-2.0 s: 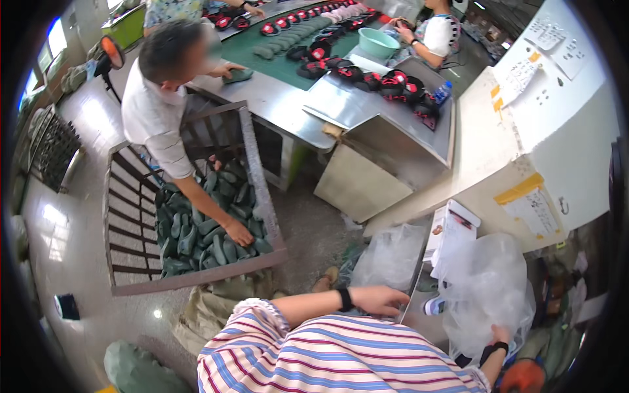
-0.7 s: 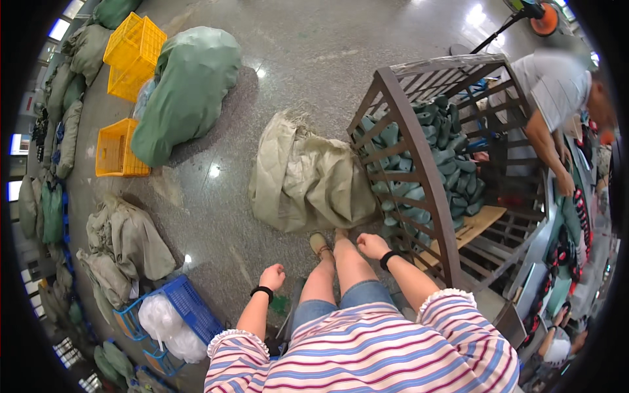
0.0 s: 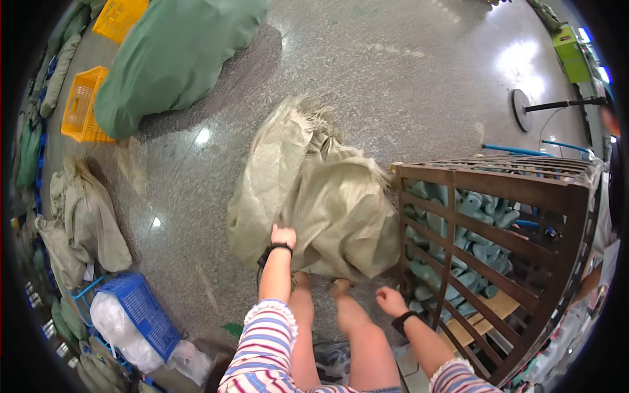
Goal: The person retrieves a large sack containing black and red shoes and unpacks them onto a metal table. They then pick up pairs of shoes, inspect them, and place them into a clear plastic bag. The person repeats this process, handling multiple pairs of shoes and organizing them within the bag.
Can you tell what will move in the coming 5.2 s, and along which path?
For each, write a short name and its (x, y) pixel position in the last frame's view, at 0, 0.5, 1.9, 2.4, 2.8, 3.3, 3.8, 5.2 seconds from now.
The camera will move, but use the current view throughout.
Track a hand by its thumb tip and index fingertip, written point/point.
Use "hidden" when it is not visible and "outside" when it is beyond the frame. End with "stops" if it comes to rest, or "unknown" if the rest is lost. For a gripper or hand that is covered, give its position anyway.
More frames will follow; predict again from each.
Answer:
large beige woven sack: (314, 196) (315, 196) (308, 209) (299, 212) (286, 230) (274, 280) (298, 342) (206, 260)
clear plastic bag of shoes: hidden hidden (317, 225) (270, 226) (211, 226) (210, 344) hidden hidden
clear plastic bag of shoes: hidden hidden hidden (329, 234) (358, 267) (307, 333) (325, 339) (244, 308)
left hand: (291, 236)/(290, 233) (291, 280)/(295, 270) (301, 247)/(300, 239) (249, 228)/(251, 221) (155, 215)/(158, 198) (217, 346)/(255, 345) (266, 345)/(277, 351) unknown
right hand: (378, 297)/(378, 293) (336, 256)/(332, 249) (352, 214)/(344, 202) (337, 252)/(337, 249) (395, 293)/(392, 290) outside outside (256, 329)/(261, 320)

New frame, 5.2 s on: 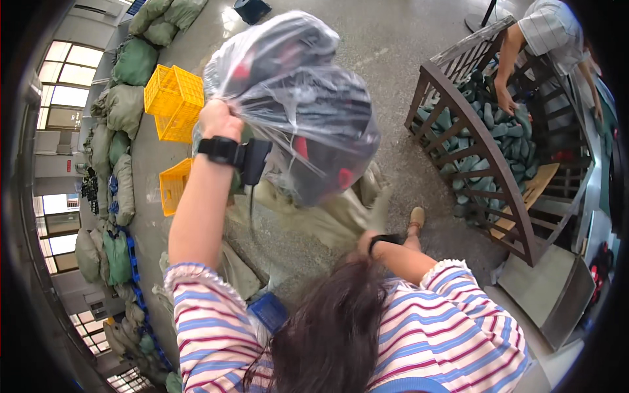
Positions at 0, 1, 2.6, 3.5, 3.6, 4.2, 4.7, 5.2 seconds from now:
large beige woven sack: (319, 218) (312, 153) hidden hidden hidden hidden hidden hidden
clear plastic bag of shoes: (270, 59) (151, 132) hidden hidden hidden hidden hidden hidden
clear plastic bag of shoes: (319, 133) (199, 205) hidden hidden hidden (580, 313) stops
left hand: (224, 91)/(222, 88) (103, 151)/(120, 143) unknown
right hand: (362, 250)/(364, 246) (368, 240)/(360, 224) unknown

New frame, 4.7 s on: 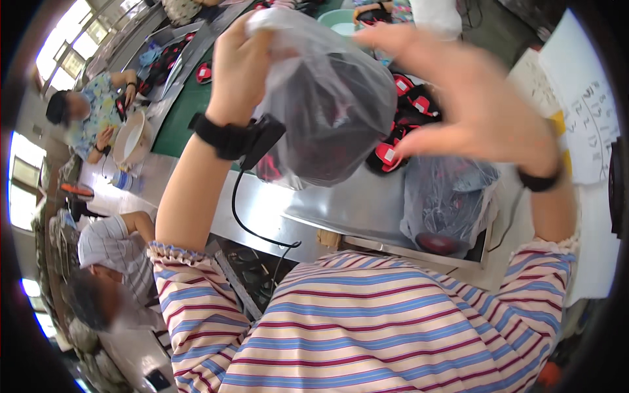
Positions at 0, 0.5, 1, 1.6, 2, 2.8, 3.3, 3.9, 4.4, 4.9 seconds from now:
clear plastic bag of shoes: (319, 108) (294, 137) (296, 147) (282, 174) (297, 178) (339, 171) (311, 156) (284, 171) (300, 170) (300, 167)
left hand: (277, 25)/(292, 13) (271, 39)/(284, 33) (252, 225)/(251, 210) (273, 175)/(266, 166) (280, 190)/(268, 187) (297, 186)/(299, 170) (221, 168)/(227, 172) (192, 199)/(185, 195) (285, 236)/(284, 222) (309, 248)/(316, 230)
right hand: (424, 138)/(392, 50) (370, 108)/(351, 128) (356, 113)/(349, 108) (307, 155)/(304, 143) (301, 177)/(308, 166) (307, 177)/(305, 170) (347, 110)/(335, 100) (383, 136)/(382, 133) (386, 113)/(390, 99) (328, 195)/(316, 179)

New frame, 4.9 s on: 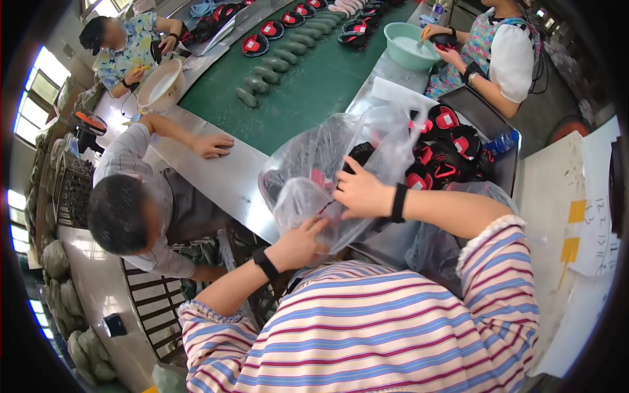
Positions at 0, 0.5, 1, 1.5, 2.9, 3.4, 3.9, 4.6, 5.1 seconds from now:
clear plastic bag of shoes: (339, 182) (338, 191) (306, 173) (320, 183) (306, 204) stops
black and red shoe: hidden hidden hidden hidden (275, 212) (256, 217) (271, 177) (325, 130) (314, 117)
black and red shoe: hidden hidden hidden hidden hidden (306, 227) (340, 190) (362, 170) (391, 139)
left hand: (317, 257)/(329, 241) (280, 260)/(283, 247) (260, 170)/(257, 168) (276, 205)/(272, 188) (275, 214)/(257, 197) (246, 220)/(231, 209) (277, 211)/(283, 206) (308, 178)/(314, 163) (311, 131)/(304, 121)
right hand: (350, 211)/(343, 192) (416, 227)/(410, 222) (356, 166)/(358, 152) (356, 145)/(357, 145) (296, 221)/(290, 207) (323, 231)/(310, 223) (352, 173)/(338, 149) (348, 125)/(346, 111) (383, 102)/(385, 92)

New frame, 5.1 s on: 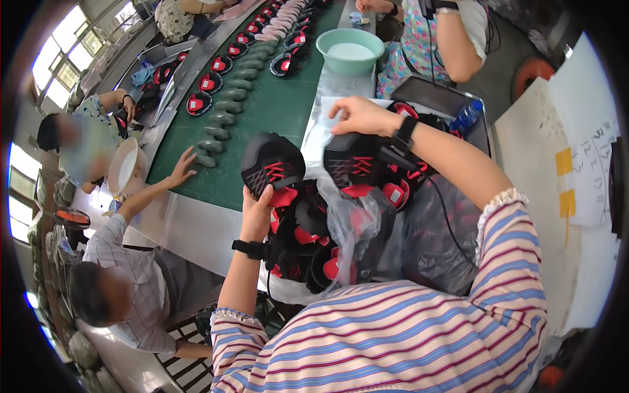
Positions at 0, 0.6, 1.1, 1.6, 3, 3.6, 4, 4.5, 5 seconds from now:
black and red shoe: (272, 167) (237, 156) (167, 166) (167, 166) (167, 166) (167, 166) (167, 166) hidden hidden
black and red shoe: (352, 163) (337, 159) (337, 159) (337, 159) hidden hidden hidden hidden hidden
black and red shoe: hidden hidden hidden (295, 235) (271, 204) (335, 183) (264, 204) (169, 143) (169, 143)
black and red shoe: hidden hidden hidden hidden (339, 180) (315, 141) (326, 159) (338, 151) (338, 151)
left hand: (272, 185)/(264, 175) (236, 162)/(223, 167) (304, 254)/(295, 224) (308, 269)/(291, 244) (264, 228)/(271, 211) (319, 190)/(310, 174) (246, 204)/(247, 200) (270, 186)/(272, 172) (331, 216)/(327, 193)
right hand: (332, 134)/(331, 120) (356, 259)/(344, 256) (366, 259)/(361, 257) (306, 265)/(299, 236) (362, 154)/(345, 143) (362, 142)/(358, 135) (361, 168)/(352, 157) (353, 215)/(328, 189) (365, 177)/(356, 169)

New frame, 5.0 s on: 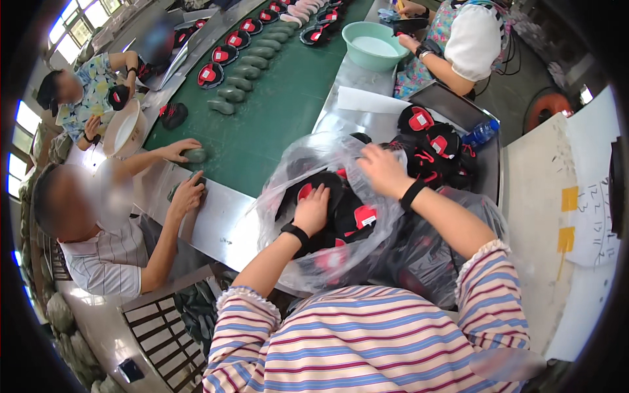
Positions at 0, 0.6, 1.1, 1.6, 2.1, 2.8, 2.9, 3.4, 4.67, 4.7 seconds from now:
black and red shoe: (324, 192) (321, 187) (354, 175) (372, 164) (357, 173) (380, 123) (351, 120) stops
black and red shoe: hidden hidden (311, 175) (270, 174) (275, 179) (282, 158) (301, 157) (252, 153) (159, 127) (159, 127)
black and red shoe: hidden hidden hidden hidden hidden hidden hidden (345, 171) (393, 153) (393, 153)
left hand: (329, 212)/(329, 187) (308, 199)/(314, 187) (310, 181)/(290, 161) (253, 180)/(258, 169) (257, 174)/(261, 166) (262, 156)/(270, 152) (283, 152)/(286, 143) (230, 179)/(241, 149) (302, 218)/(293, 188) (303, 216)/(291, 187)
right hand: (373, 178)/(365, 167) (342, 196)/(338, 174) (370, 171)/(365, 165) (382, 157)/(381, 153) (376, 131)/(363, 131) (375, 118)/(386, 85) (334, 152)/(342, 104) (353, 152)/(336, 146) (336, 219)/(325, 195) (334, 217)/(323, 191)

